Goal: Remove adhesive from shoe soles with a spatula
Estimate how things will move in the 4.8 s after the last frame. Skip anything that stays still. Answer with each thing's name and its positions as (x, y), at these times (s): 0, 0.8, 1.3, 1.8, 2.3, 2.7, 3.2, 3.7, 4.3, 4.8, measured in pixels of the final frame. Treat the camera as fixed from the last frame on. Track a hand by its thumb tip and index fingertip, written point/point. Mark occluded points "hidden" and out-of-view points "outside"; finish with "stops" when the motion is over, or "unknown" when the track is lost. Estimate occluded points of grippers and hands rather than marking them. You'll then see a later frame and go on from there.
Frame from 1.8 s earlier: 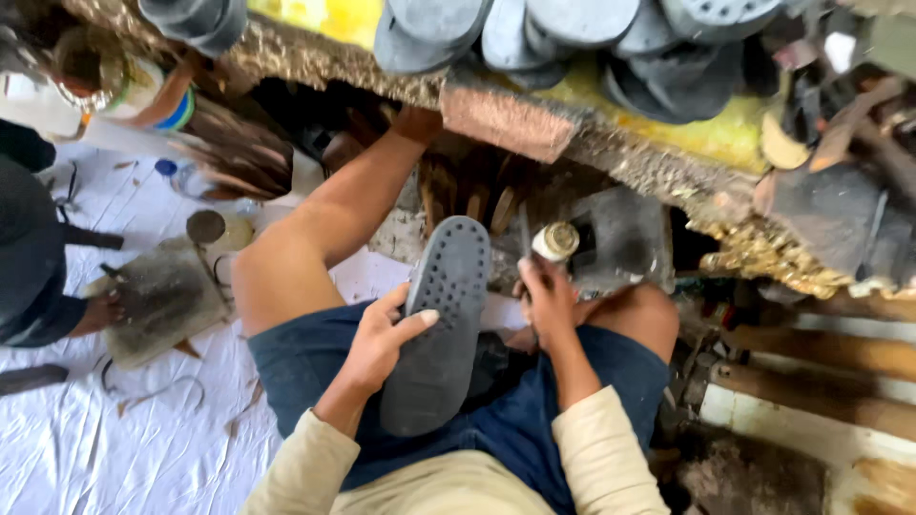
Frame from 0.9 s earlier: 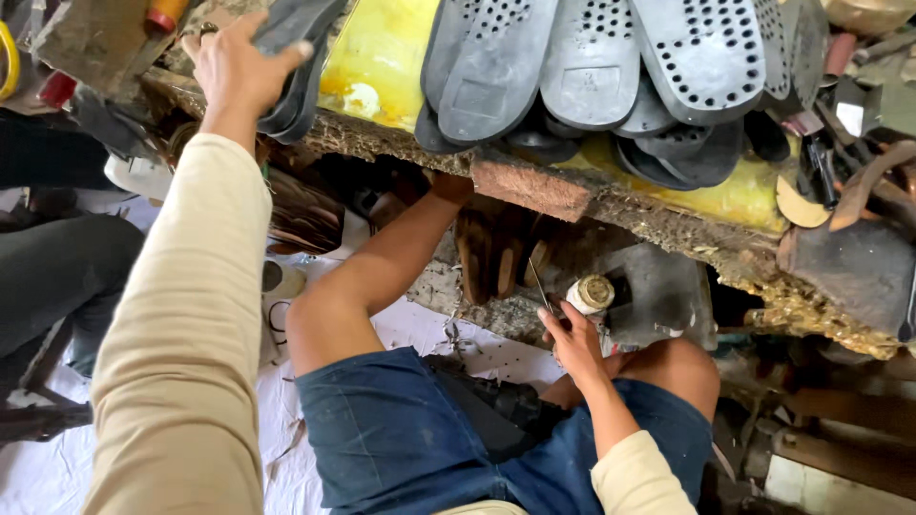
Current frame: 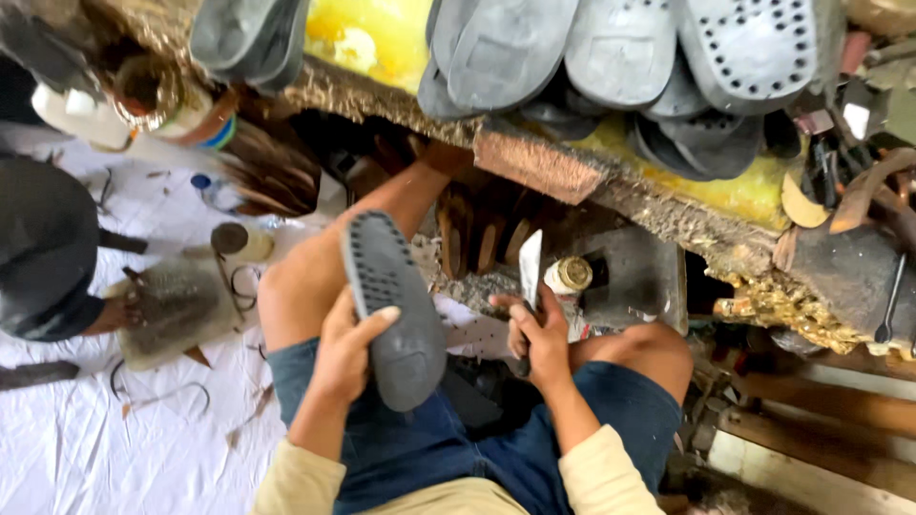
gray perforated rubber sole: (392, 309) (463, 339) (464, 323) (493, 329) (480, 290) (468, 272) (463, 274) (469, 345) (450, 339) (444, 358)
black-handled metal spatula knife: (531, 286) (506, 296) (536, 295) (553, 289) (502, 323) (484, 346) (532, 291) (525, 297) (478, 340) (604, 267)
left hand: (393, 311)/(380, 284) (481, 326)/(451, 291) (446, 308)/(443, 290) (474, 330)/(470, 309) (464, 324)/(457, 294) (459, 327)/(445, 278) (449, 339)/(444, 296) (454, 374)/(456, 344) (449, 338)/(446, 335) (441, 363)/(441, 354)
right hand: (512, 306)/(521, 278) (499, 308)/(506, 274) (527, 314)/(534, 300) (523, 321)/(553, 275) (501, 329)/(515, 299) (480, 360)/(480, 325) (530, 312)/(540, 294) (498, 329)/(520, 298) (479, 359)/(476, 327) (581, 289)/(586, 281)

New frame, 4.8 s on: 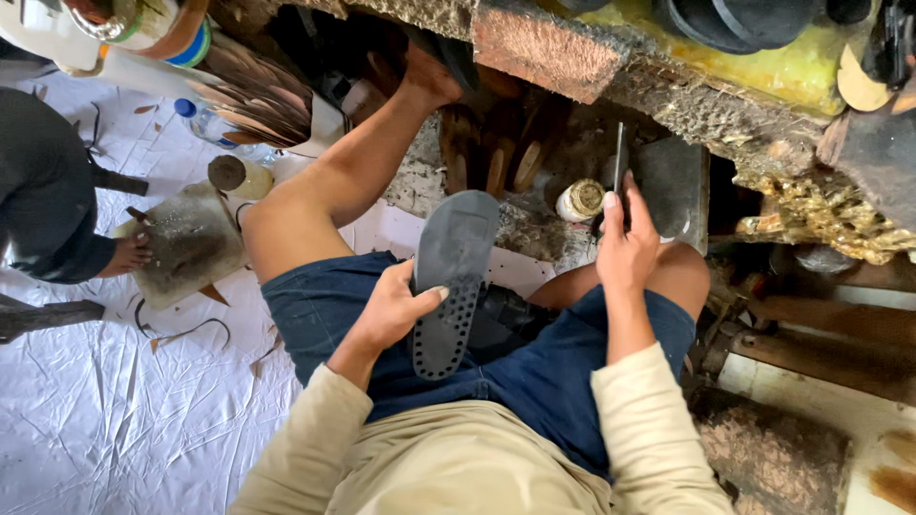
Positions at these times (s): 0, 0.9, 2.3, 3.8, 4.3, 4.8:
gray perforated rubber sole: (451, 283) (470, 274) (474, 274) outside outside hidden
gray perforated rubber sole: hidden hidden hidden outside (381, 105) (477, 293)
black-handled metal spatula knife: (620, 179) (475, 235) (479, 236) (560, 207) (552, 218) (549, 217)
left hand: (446, 285)/(446, 276) (456, 247)/(463, 235) (464, 253)/(466, 238) outside (356, 122)/(382, 115) (483, 293)/(485, 246)
right hand: (593, 204)/(600, 196) (477, 252)/(481, 217) (481, 257)/(488, 219) (560, 224)/(553, 220) (543, 235)/(560, 205) (524, 240)/(550, 208)

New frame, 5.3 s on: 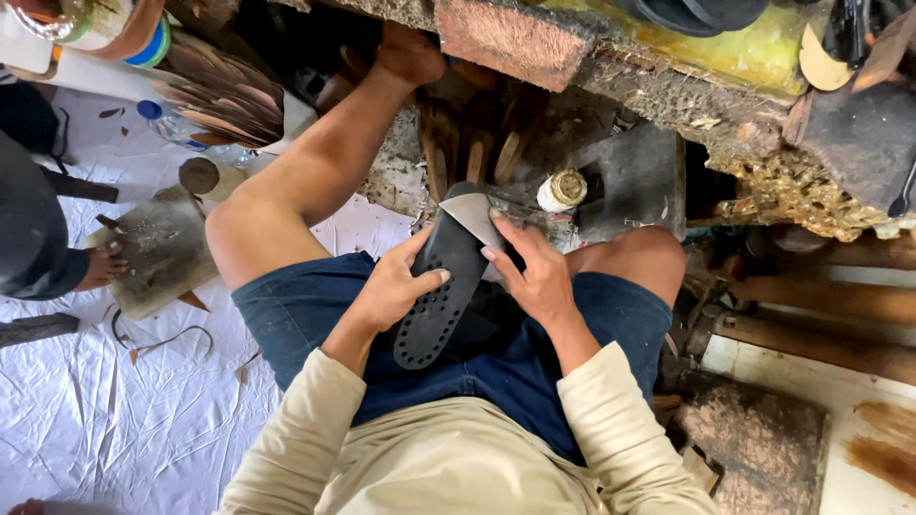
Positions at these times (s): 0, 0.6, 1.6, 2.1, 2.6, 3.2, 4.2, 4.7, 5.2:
gray perforated rubber sole: (442, 278) (435, 266) (410, 224) (420, 212) (405, 218) (442, 273) (433, 281) (435, 281) hidden
black-handled metal spatula knife: (487, 230) (491, 234) (475, 231) (511, 217) (504, 217) (535, 205) (493, 225) (575, 205) (563, 194)
left hand: (451, 267)/(448, 216) (436, 260)/(419, 218) (396, 223)/(385, 205) (420, 238)/(419, 226) (415, 254)/(392, 226) (416, 288)/(430, 260) (436, 268)/(421, 227) (427, 251)/(418, 198) outside
right hand: (484, 248)/(491, 212) (496, 246)/(508, 225) (477, 261)/(493, 226) (507, 238)/(524, 208) (504, 226)/(512, 214) (515, 227)/(527, 196) (487, 243)/(491, 208) (575, 212)/(569, 221) (562, 215)/(560, 210)

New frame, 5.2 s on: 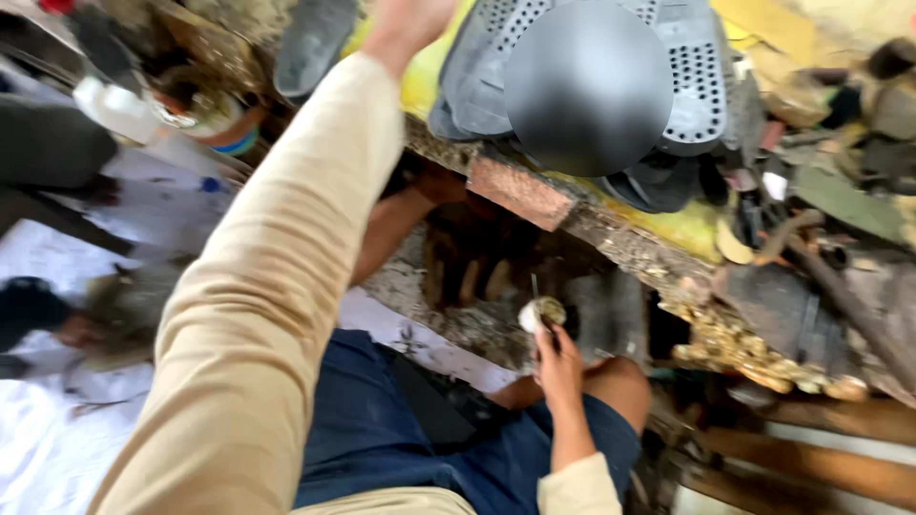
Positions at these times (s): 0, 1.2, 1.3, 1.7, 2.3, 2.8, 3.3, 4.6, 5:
gray perforated rubber sole: (315, 43) (437, 344) (439, 347) (436, 346) (446, 349) (448, 352) (425, 347) (418, 315) (419, 303)
black-handled metal spatula knife: (541, 312) (450, 332) (446, 332) (457, 320) (457, 322) (481, 321) (582, 297) (539, 311) (504, 322)
left hand: (407, 5)/(389, 8) (427, 339)/(421, 300) (431, 341)/(423, 308) (430, 341)/(429, 312) (435, 346)/(427, 310) (436, 361)/(431, 319) (412, 365)/(413, 333) (417, 345)/(418, 329) (414, 336)/(421, 319)
right hand: (538, 329)/(537, 325) (450, 350)/(463, 316) (445, 355)/(453, 320) (449, 346)/(455, 315) (455, 340)/(465, 308) (477, 335)/(489, 306) (559, 314)/(563, 308) (529, 328)/(537, 319) (482, 343)/(498, 316)

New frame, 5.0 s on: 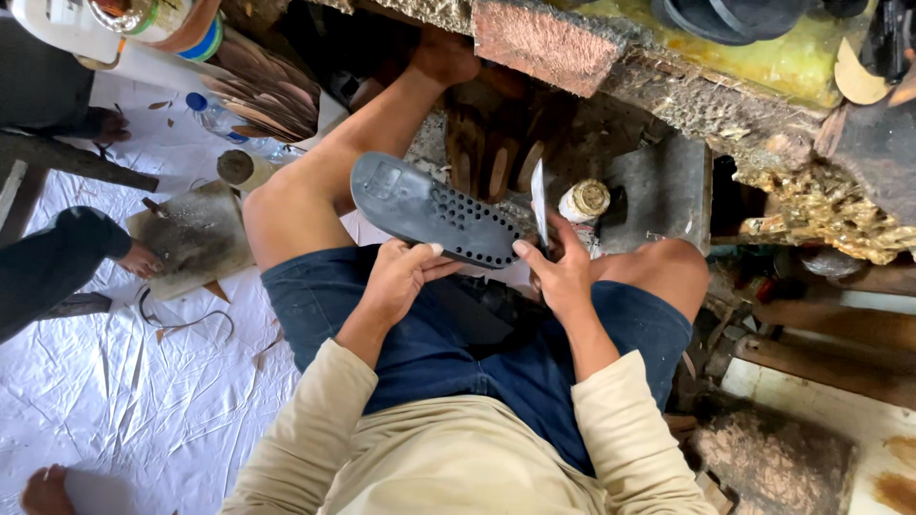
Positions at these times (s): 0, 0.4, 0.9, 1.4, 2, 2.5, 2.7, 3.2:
gray perforated rubber sole: (435, 212) (450, 222) (428, 219) (400, 241) (415, 243) (355, 245) (387, 249) outside
black-handled metal spatula knife: (541, 217) (569, 202) (487, 231) (567, 206) (501, 224) (601, 205) (546, 209) (555, 217)
left hand: (440, 246)/(445, 226) (435, 239)/(438, 219) (441, 253)/(456, 230) (412, 274)/(411, 250) (434, 270)/(425, 244) (365, 278)/(343, 243) (382, 273)/(377, 247) outside
right hand: (517, 244)/(534, 211) (542, 225)/(565, 197) (484, 254)/(493, 216) (559, 226)/(575, 199) (500, 245)/(511, 211) (591, 221)/(589, 219) (545, 234)/(549, 231) (549, 238)/(562, 216)

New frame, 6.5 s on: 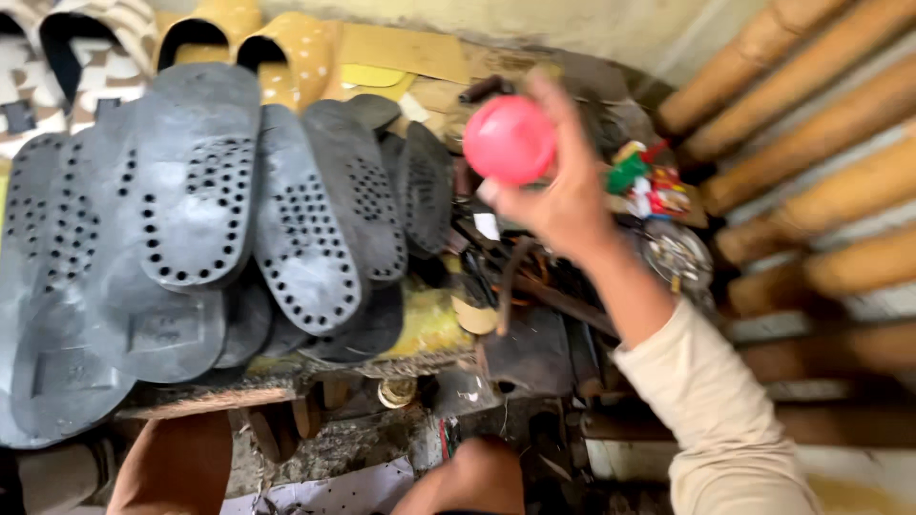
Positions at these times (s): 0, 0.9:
round pink lid: (510, 140) (443, 402)
glass cup of dark drink: (524, 177) (518, 425)
left hand: (291, 497)/(283, 431) (449, 438)/(431, 350)
right hand: (487, 182)/(542, 78) (477, 457)/(529, 367)

